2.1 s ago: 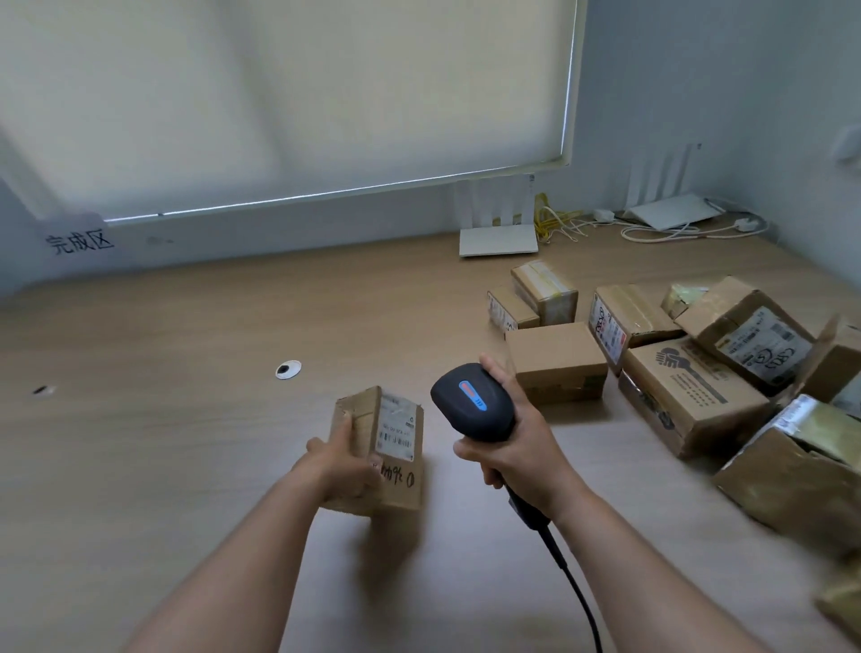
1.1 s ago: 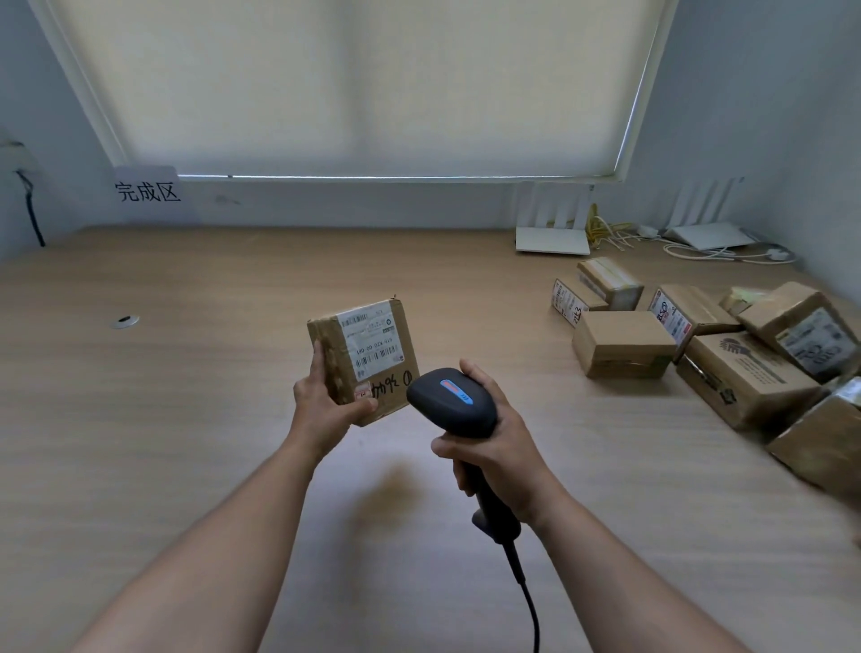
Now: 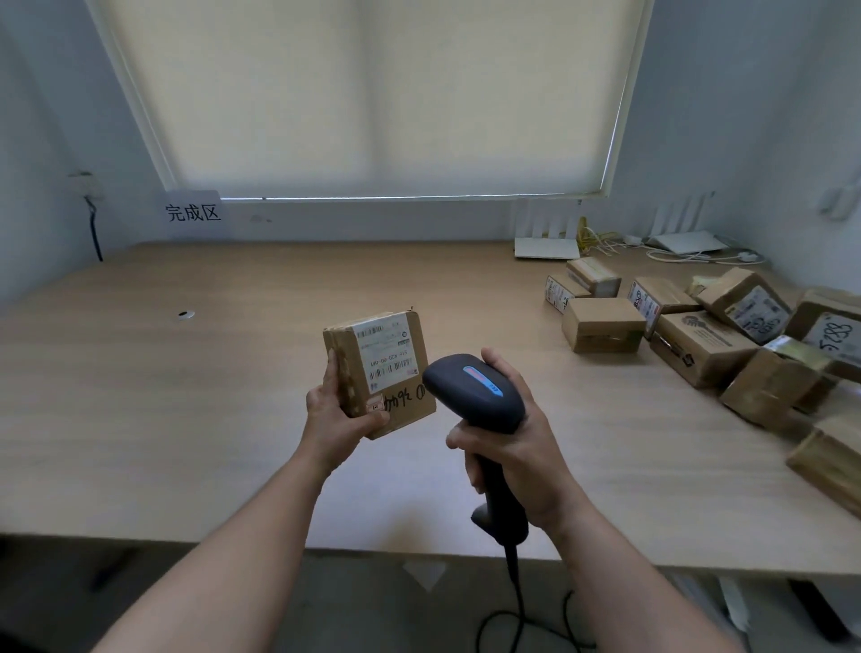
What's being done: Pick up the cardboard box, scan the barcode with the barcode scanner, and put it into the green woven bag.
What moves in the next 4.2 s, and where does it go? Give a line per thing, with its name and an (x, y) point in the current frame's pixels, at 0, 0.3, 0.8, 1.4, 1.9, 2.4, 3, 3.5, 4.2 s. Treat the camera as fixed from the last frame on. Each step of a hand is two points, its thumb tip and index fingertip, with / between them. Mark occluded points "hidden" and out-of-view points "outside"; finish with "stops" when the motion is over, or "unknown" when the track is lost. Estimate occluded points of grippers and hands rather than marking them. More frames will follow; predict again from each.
black barcode scanner: (476, 394) (429, 460) (399, 520) (391, 495) (206, 463) outside outside outside outside
small cardboard box with white label and handwritten digits: (381, 372) (320, 438) (271, 480) (246, 428) (37, 421) outside outside outside hidden
left hand: (381, 416)/(334, 346) (335, 480)/(275, 393) (289, 515)/(215, 422) (279, 461)/(214, 369) (128, 453)/(46, 387) outside outside outside unknown
right hand: (448, 444)/(471, 352) (401, 527)/(421, 406) (364, 614)/(389, 451) (360, 580)/(381, 431) (157, 548)/(211, 391) outside outside outside outside

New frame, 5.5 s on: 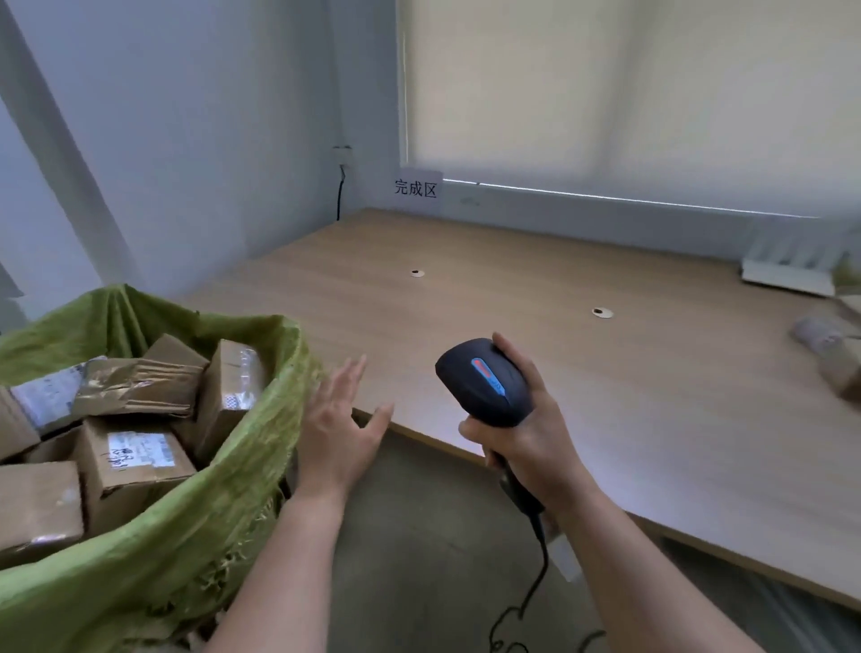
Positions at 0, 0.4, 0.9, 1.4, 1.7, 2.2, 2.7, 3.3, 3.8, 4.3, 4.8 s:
black barcode scanner: (486, 384) (806, 468) outside outside outside outside outside outside outside outside outside
left hand: (391, 400)/(361, 356) (646, 453)/(618, 392) outside outside outside outside outside outside outside outside outside
right hand: (461, 431)/(486, 337) (756, 515)/(820, 413) outside outside outside outside outside outside outside outside outside

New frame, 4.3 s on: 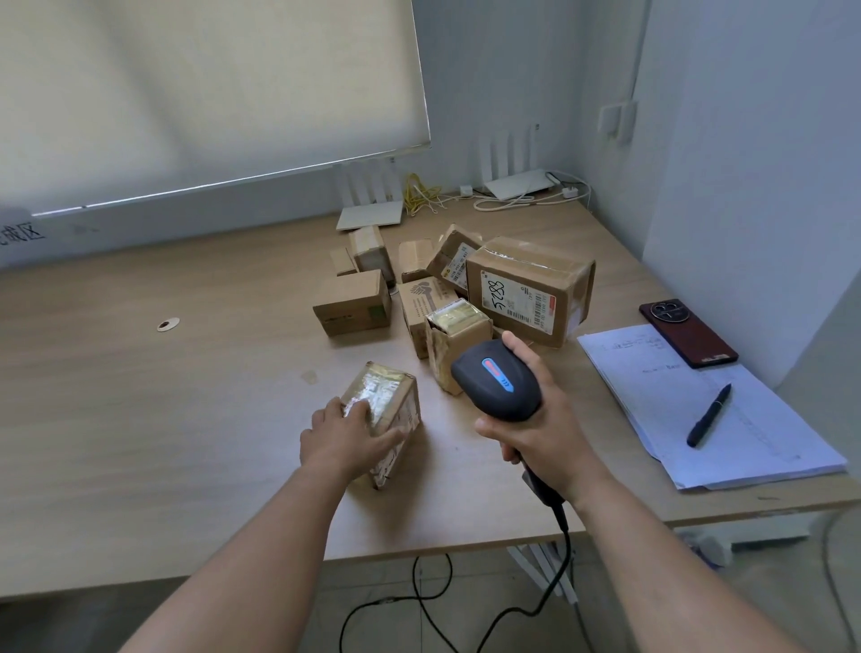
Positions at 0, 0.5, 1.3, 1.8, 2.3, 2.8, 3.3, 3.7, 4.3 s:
black barcode scanner: (498, 381) (424, 371) (211, 380) (165, 387) (111, 387) outside outside outside outside
yellow-taped cardboard box with red-cornered label: (381, 420) (343, 422) (203, 373) (176, 369) (101, 411) outside outside outside outside
left hand: (398, 428)/(370, 404) (336, 445)/(310, 381) (177, 417)/(121, 367) (149, 413)/(90, 362) (70, 451)/outside outside outside outside unknown
right hand: (476, 426)/(499, 334) (407, 416)/(422, 326) (184, 440)/(206, 340) (138, 444)/(161, 348) (104, 440)/(97, 337) outside outside outside outside

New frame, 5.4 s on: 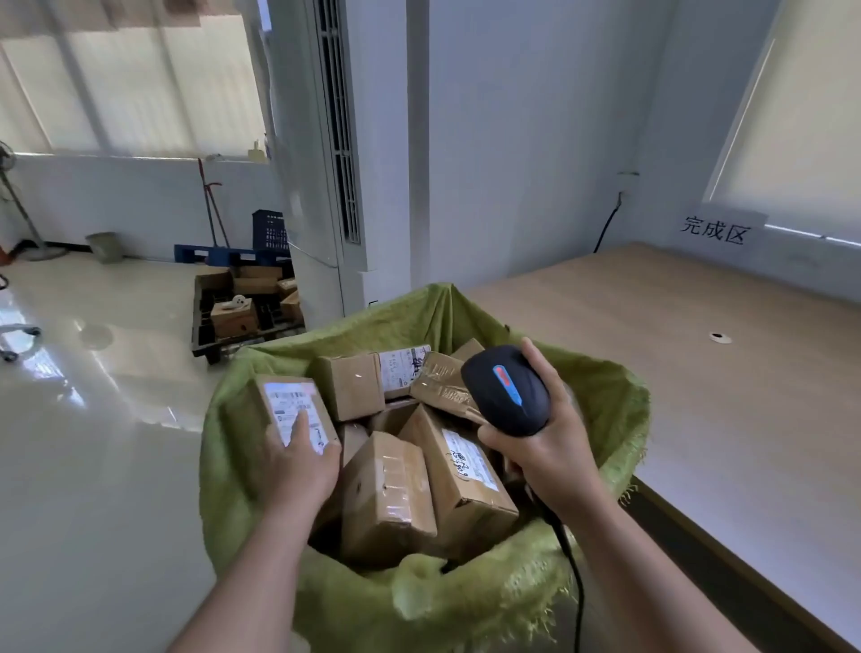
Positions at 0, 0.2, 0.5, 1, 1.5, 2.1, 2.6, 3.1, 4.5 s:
black barcode scanner: (507, 390) (523, 395) (592, 423) outside hidden hidden hidden hidden hidden
yellow-taped cardboard box with red-cornered label: (293, 420) (285, 440) (285, 440) (285, 440) hidden hidden hidden hidden hidden
left hand: (331, 432)/(296, 404) (370, 409)/(342, 370) (460, 404)/(430, 353) (740, 509)/(684, 414) outside unknown
right hand: (478, 440)/(513, 344) (490, 442)/(533, 345) (554, 470)/(606, 373) outside unknown

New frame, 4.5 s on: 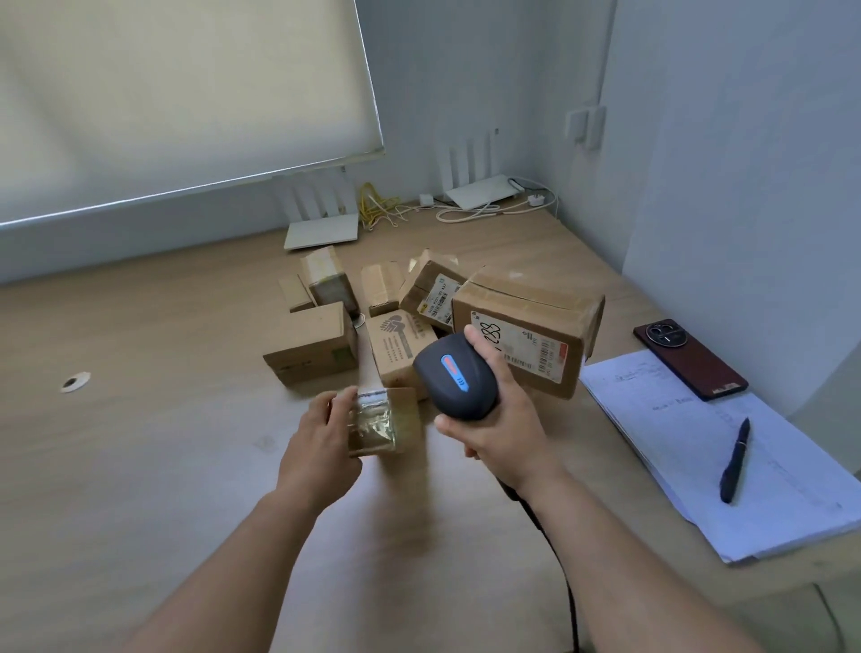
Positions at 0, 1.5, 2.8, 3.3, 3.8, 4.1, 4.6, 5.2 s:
black barcode scanner: (456, 378) (441, 404) (177, 448) (116, 496) (36, 532) outside outside hidden
taped cardboard box with blue-cornered label: (381, 420) (379, 477) (187, 392) (151, 394) (94, 407) (28, 471) outside outside
left hand: (351, 453)/(350, 384) (371, 502)/(355, 423) (147, 443)/(66, 389) (75, 468)/(23, 404) (7, 488)/outside outside outside unknown
right hand: (433, 428)/(458, 329) (421, 456)/(447, 351) (142, 523)/(173, 390) (81, 575)/(118, 440) outside/(36, 472) outside outside unknown

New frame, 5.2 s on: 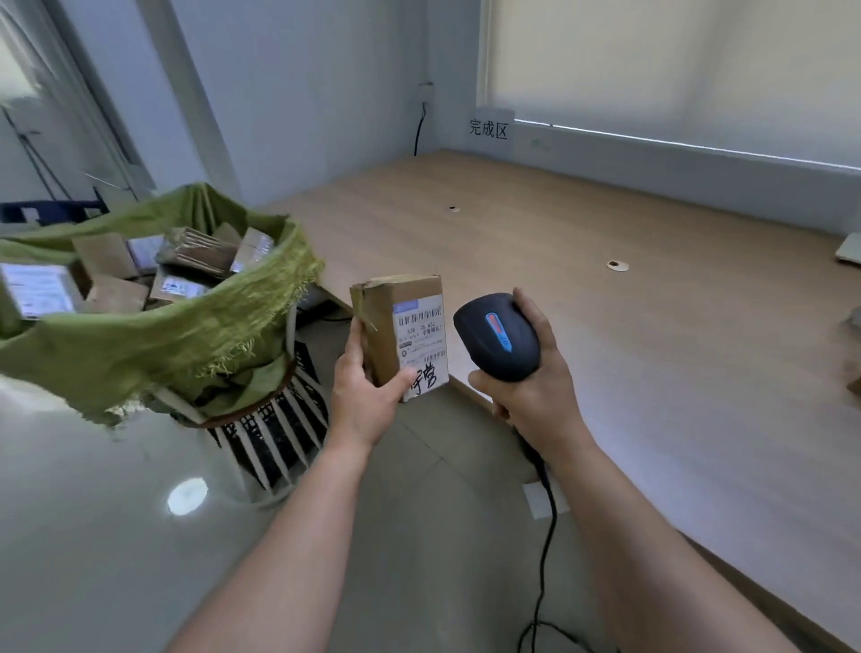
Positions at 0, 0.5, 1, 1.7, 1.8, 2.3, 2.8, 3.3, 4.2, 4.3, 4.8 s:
black barcode scanner: (498, 337) (289, 277) (229, 212) (168, 197) (164, 196) (210, 202) (314, 231) (508, 329) outside outside outside
taped cardboard box with blue-cornered label: (401, 337) (261, 295) (198, 250) (123, 234) (134, 234) (138, 270) (138, 270) hidden hidden hidden hidden
left hand: (414, 370)/(359, 311) (240, 312)/(183, 266) (187, 248)/(129, 212) (107, 227)/(49, 199) (106, 225)/(52, 201) (175, 212)/(168, 186) (283, 241)/(287, 209) (452, 319)/(462, 274) outside outside outside
right hand: (465, 376)/(510, 289) (271, 316)/(295, 238) (218, 244)/(232, 181) (154, 223)/(172, 169) (151, 223)/(169, 169) (195, 227)/(219, 175) (298, 260)/(323, 196) (474, 358)/(540, 285) outside outside outside

